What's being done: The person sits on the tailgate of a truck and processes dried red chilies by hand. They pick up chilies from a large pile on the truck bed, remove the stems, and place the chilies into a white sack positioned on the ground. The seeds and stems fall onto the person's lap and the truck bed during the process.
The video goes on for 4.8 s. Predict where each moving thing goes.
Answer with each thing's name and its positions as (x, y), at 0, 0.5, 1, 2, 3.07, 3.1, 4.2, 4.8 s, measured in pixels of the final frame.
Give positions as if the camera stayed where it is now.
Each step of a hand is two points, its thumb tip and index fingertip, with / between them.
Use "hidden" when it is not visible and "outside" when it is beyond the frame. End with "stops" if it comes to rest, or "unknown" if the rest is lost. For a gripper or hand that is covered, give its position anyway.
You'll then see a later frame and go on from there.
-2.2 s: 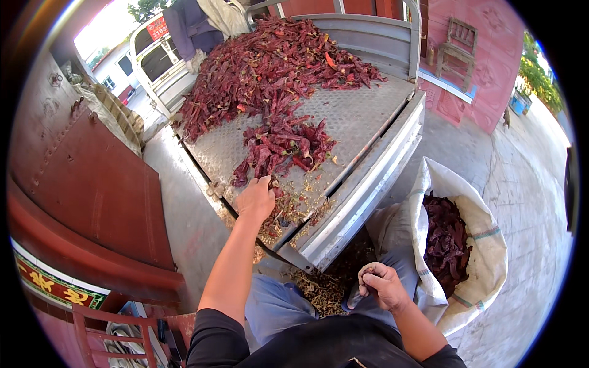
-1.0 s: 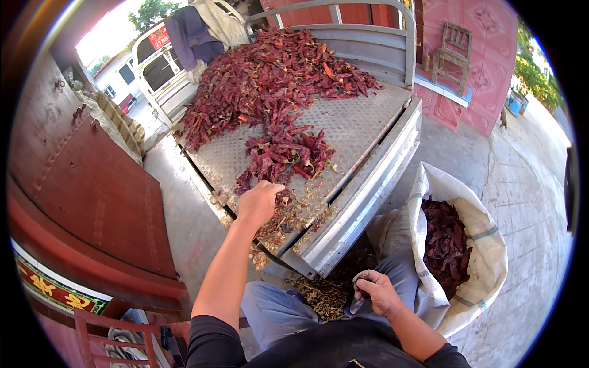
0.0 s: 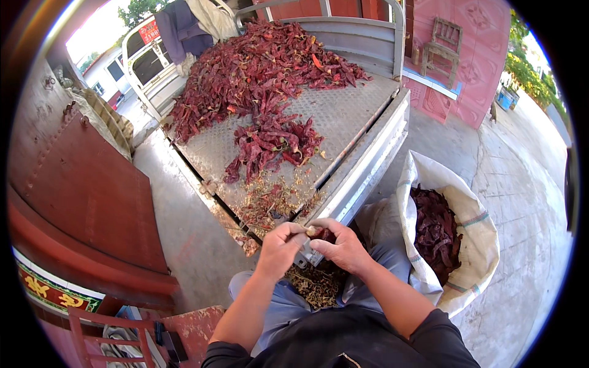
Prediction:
dark red dried chili: (322, 235) (318, 248) (331, 252) (450, 215) hidden hidden hidden hidden
wide dark red dried chili: (232, 171) (232, 171) (232, 171) (232, 171) (232, 171) (232, 171) (231, 172) (259, 204)
left hand: (303, 237)/(306, 232) (306, 254)/(302, 250) (316, 248)/(313, 251) (279, 212)/(277, 208) (259, 215)/(259, 213) (263, 219)/(263, 216) (232, 185)/(224, 171) (257, 211)/(247, 190)
right hand: (314, 242)/(315, 232) (318, 255)/(320, 251) (328, 239)/(326, 251) (447, 215)/(449, 211) (283, 222)/(283, 217) (281, 220)/(280, 216) (450, 239)/(448, 236) (348, 231)/(347, 224)

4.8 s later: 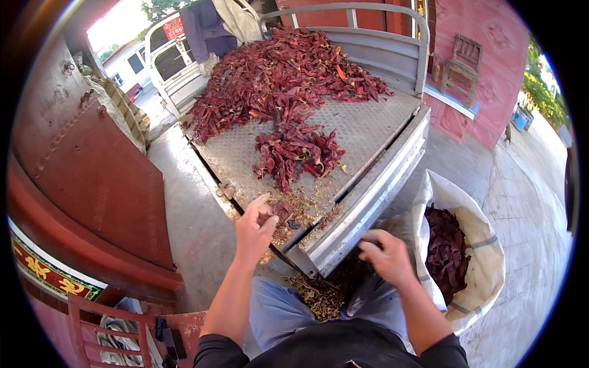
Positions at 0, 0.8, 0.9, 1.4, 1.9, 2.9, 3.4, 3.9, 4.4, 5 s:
wide dark red dried chili: (277, 213) (318, 256) (317, 257) (317, 277) (323, 280) (355, 247) (383, 276) (374, 279) hidden hidden
red dried chili: hidden hidden hidden hidden hidden hidden (260, 169) (265, 168) (317, 244) (352, 253)
left hand: (273, 219)/(265, 198) (311, 266)/(309, 260) (309, 267)/(306, 260) (313, 278)/(311, 275) (316, 270)/(311, 272) (323, 285)/(317, 286) (262, 195)/(257, 189) (254, 195)/(255, 194) (305, 252)/(305, 250) (255, 188)/(250, 193)
right hand: (363, 247)/(362, 239) (328, 252)/(328, 248) (328, 254)/(328, 250) (326, 284)/(320, 270) (323, 270)/(323, 279) (359, 231)/(355, 243) (387, 262)/(380, 263) (376, 268)/(372, 269) (314, 254)/(315, 238) (347, 262)/(344, 252)

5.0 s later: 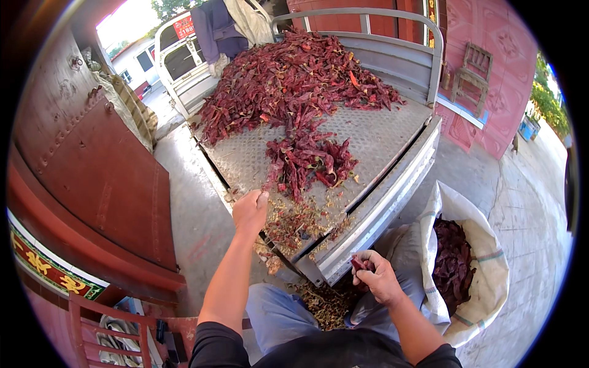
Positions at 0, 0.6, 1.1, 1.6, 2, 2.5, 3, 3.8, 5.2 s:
long red dried chili: (272, 178) (333, 285) (352, 279) (370, 283) (362, 286) (354, 291) hidden hidden hidden
short red dried chili: hidden hidden hidden hidden (277, 187) (266, 195) (329, 247) (338, 271) hidden
wrinkled red dried chili: hidden hidden hidden hidden hidden hidden hidden (279, 194) (328, 285)
left hand: (265, 195)/(260, 200) (315, 285)/(313, 284) (333, 274)/(326, 275) (280, 196)/(278, 190) (272, 195)/(264, 183) (267, 209)/(263, 206) (320, 267)/(313, 265) (323, 271)/(320, 271) (312, 286)/(314, 281)
right hand: (356, 273)/(353, 262) (336, 289)/(333, 280) (353, 253)/(353, 256) (380, 268)/(384, 268) (369, 271)/(372, 274) (361, 275)/(363, 275) (320, 253)/(319, 248) (330, 283)/(330, 280) (326, 294)/(324, 271)

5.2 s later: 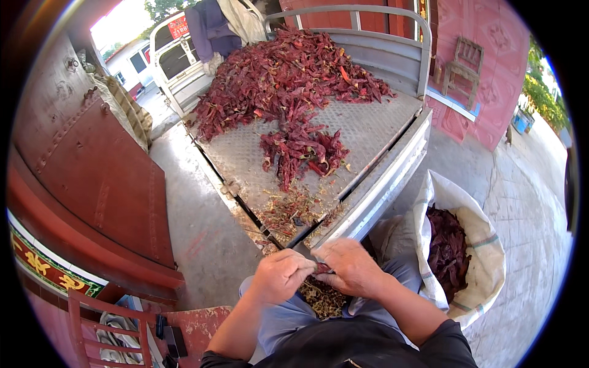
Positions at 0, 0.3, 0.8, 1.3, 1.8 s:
wrinkled red dried chili: (323, 269) (322, 269) (330, 264) (385, 268) hidden
left hand: (307, 270)/(309, 265) (312, 266)/(310, 262) (320, 259)/(316, 261) (288, 200)/(280, 195) (269, 202)/(271, 206)
right hand: (322, 278)/(319, 255) (319, 277)/(327, 269) (325, 274)/(335, 274) (379, 264)/(376, 273) (377, 267)/(376, 271)

